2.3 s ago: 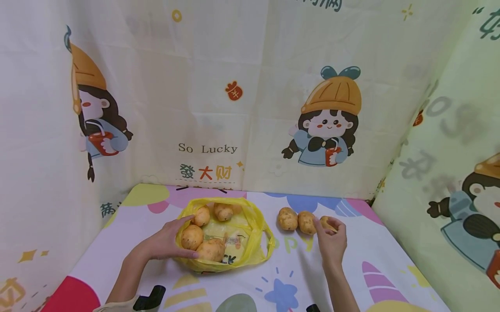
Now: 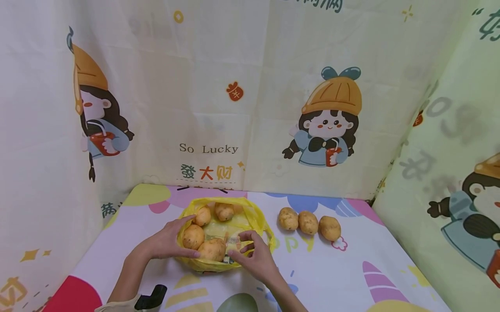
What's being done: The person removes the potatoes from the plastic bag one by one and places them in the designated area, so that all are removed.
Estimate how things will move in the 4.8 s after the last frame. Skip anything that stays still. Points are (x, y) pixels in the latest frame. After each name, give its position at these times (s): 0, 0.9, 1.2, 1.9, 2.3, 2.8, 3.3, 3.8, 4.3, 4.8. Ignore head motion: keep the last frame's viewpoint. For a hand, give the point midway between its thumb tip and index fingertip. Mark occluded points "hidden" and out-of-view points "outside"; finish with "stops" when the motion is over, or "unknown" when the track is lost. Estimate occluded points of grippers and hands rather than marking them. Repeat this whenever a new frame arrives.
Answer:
large oval yellow potato: (212, 250) (212, 250) (211, 249) (210, 250) (209, 250) (211, 248) (215, 243) (222, 238) (229, 242) (234, 247)
right hand: (233, 246) (217, 249) (213, 251) (207, 250) (206, 250) (208, 248) (212, 242) (220, 237) (226, 240) (230, 246)

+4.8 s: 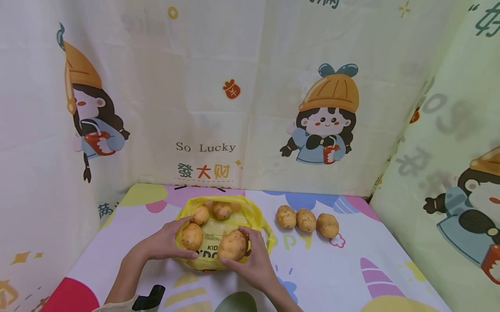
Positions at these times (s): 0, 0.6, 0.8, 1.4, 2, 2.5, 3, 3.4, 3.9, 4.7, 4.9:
large oval yellow potato: (233, 246) (241, 250) (243, 252) (256, 258) (268, 260) (277, 260) (285, 256) (289, 252) (289, 251) stops
right hand: (228, 246) (235, 253) (238, 255) (251, 261) (264, 263) (274, 261) (283, 257) (287, 253) (287, 252) (287, 249) (285, 248)

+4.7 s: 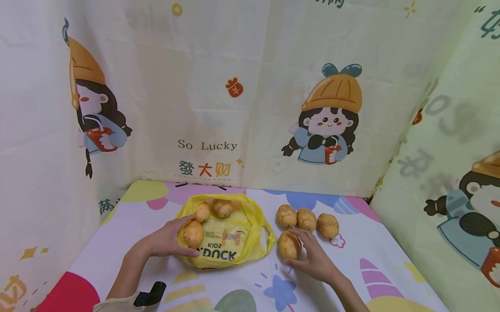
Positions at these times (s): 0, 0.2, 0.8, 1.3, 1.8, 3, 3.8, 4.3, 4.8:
right hand: (287, 248) (285, 247) (267, 246) (248, 244) (235, 242) (210, 241) (201, 239) (196, 239) (192, 237)

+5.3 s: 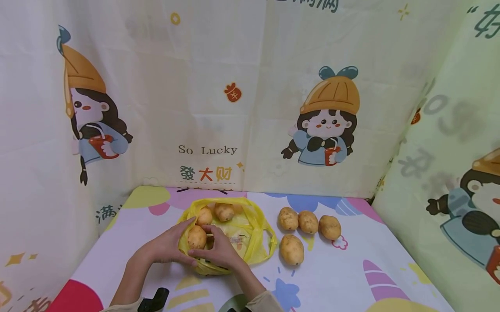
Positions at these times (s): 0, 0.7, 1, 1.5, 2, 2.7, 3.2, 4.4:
oblong yellow potato: (197, 238) (200, 240) (204, 240) (211, 240) (216, 241) (224, 246) (233, 248) (260, 249)
right hand: (193, 242) (197, 243) (202, 243) (210, 242) (216, 243) (221, 249) (230, 251) (259, 255)

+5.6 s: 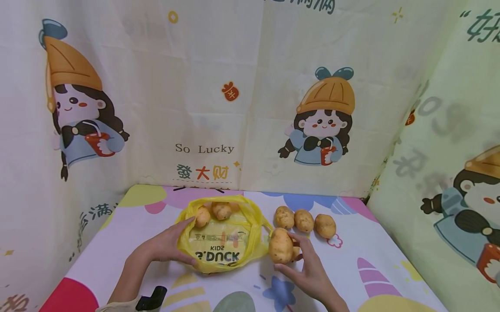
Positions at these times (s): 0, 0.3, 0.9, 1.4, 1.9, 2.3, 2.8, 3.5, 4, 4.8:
oblong yellow potato: (280, 246) (287, 248) (300, 246) (310, 246) (313, 246) (311, 248) stops
right hand: (282, 253) (289, 253) (302, 251) (313, 250) (314, 250) (312, 252) (311, 251) (306, 245) (296, 241) (266, 234)

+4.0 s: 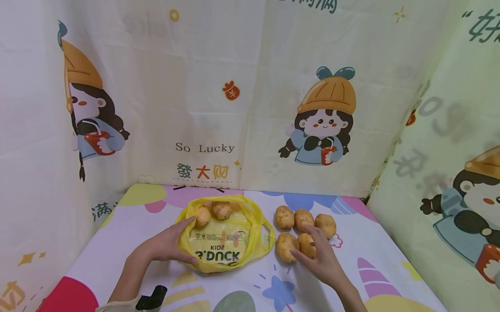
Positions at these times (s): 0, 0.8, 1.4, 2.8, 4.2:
right hand: (296, 241) (266, 234) (248, 232) (232, 228) (226, 218)

